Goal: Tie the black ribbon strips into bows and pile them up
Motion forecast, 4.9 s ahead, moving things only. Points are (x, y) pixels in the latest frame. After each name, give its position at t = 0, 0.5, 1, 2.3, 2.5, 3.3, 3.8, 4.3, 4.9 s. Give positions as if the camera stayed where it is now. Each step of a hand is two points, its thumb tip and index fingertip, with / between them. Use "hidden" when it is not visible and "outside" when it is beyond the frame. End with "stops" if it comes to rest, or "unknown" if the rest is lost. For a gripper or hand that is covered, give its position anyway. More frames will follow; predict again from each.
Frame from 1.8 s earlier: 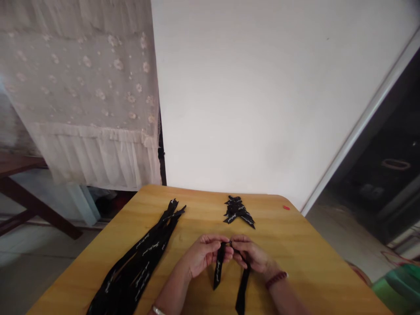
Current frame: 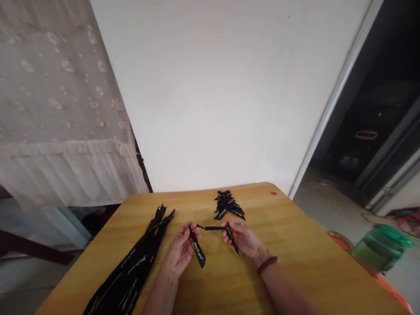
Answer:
left hand: (191, 231)/(190, 223) (191, 232)/(190, 223) (191, 234)/(191, 224) (200, 234)/(200, 227) (199, 234)/(202, 228) (199, 235)/(199, 228) (193, 234)/(194, 229) (198, 236)/(196, 230) (194, 233)/(195, 230)
right hand: (229, 223)/(224, 226) (230, 224)/(223, 224) (230, 229)/(226, 221) (227, 226)/(229, 223) (227, 226)/(230, 223) (225, 228)/(226, 223) (222, 229)/(224, 225) stops

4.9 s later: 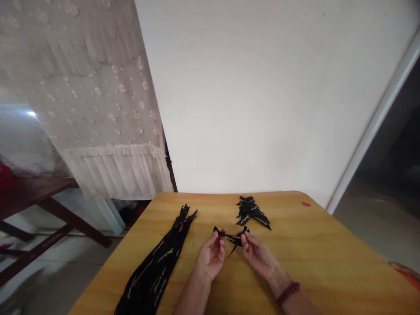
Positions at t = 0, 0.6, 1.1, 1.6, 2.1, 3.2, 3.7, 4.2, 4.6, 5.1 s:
black ribbon with white lettering: (232, 238) (235, 242) (233, 247) (233, 247) (230, 250) (233, 255) (231, 258) (234, 248) (232, 252) (234, 257)
left hand: (217, 234)/(218, 231) (223, 238)/(223, 232) (222, 237)/(222, 233) (222, 238)/(223, 233) (226, 240)/(227, 238) (233, 249)/(234, 247) (230, 245)/(230, 242) (236, 244)/(232, 245) (233, 248)/(232, 245) (236, 249)/(234, 250)
right hand: (245, 236)/(248, 232) (243, 234)/(243, 230) (243, 234)/(244, 232) (242, 235)/(243, 232) (240, 236)/(241, 235) (232, 246)/(228, 233) (233, 246)/(231, 247) (233, 242)/(236, 247) (237, 244)/(237, 244) (237, 247)/(237, 248)

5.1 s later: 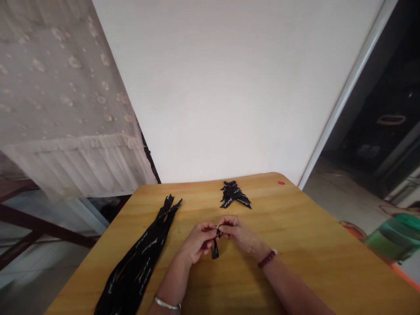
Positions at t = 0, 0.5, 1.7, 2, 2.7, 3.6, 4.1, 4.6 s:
black ribbon with white lettering: (217, 238) (214, 239) (215, 240) (221, 229) (219, 233) (217, 232) (213, 228) (216, 226)
left hand: (218, 230)/(216, 231) (219, 233)/(216, 229) (216, 235)/(215, 232) (217, 229)/(219, 227) (218, 226)/(219, 229) (210, 226)/(210, 226) (205, 222)/(204, 223) (205, 221)/(206, 227)
right hand: (219, 228)/(219, 229) (218, 228)/(219, 229) (218, 229)/(215, 234) (221, 228)/(215, 231) (218, 232)/(213, 235) (219, 231)/(219, 233) (219, 231)/(219, 234) (222, 224)/(227, 224)

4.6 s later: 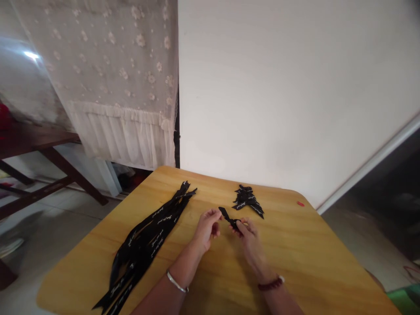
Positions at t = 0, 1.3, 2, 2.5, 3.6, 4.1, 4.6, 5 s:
left hand: (222, 213)/(221, 219) (232, 222)/(230, 221) (233, 221)/(232, 218) (227, 224)/(228, 219) (217, 216)/(221, 213) (234, 226)/(232, 227) (233, 223)/(231, 222) (230, 220)/(226, 220)

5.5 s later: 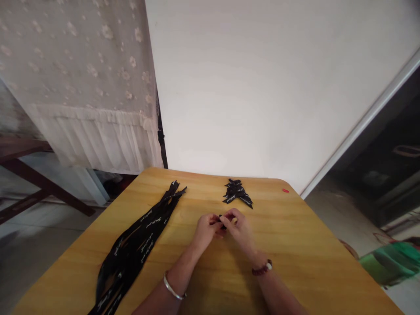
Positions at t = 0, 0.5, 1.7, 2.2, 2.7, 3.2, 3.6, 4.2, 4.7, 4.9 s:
left hand: (225, 222)/(224, 222) (225, 225)/(230, 222) (218, 212)/(221, 219) (214, 210)/(215, 217) (215, 214)/(214, 207) (218, 214)/(220, 213) (219, 218)/(217, 211) (219, 218)/(218, 217) stops
right hand: (223, 218)/(225, 219) (223, 217)/(226, 222) (223, 217)/(226, 223) (224, 216)/(227, 223) (226, 214)/(230, 222) (232, 211)/(225, 217) (224, 216)/(226, 221) stops

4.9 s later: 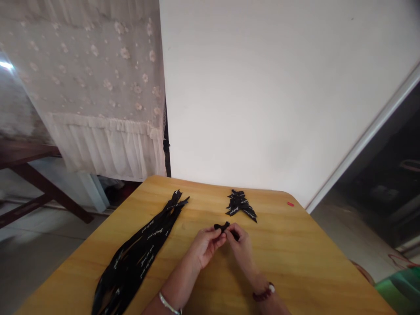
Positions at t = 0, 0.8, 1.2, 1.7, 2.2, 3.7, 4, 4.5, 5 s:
black ribbon with white lettering: (223, 228) (225, 234) (227, 239) (227, 236) (227, 230) stops

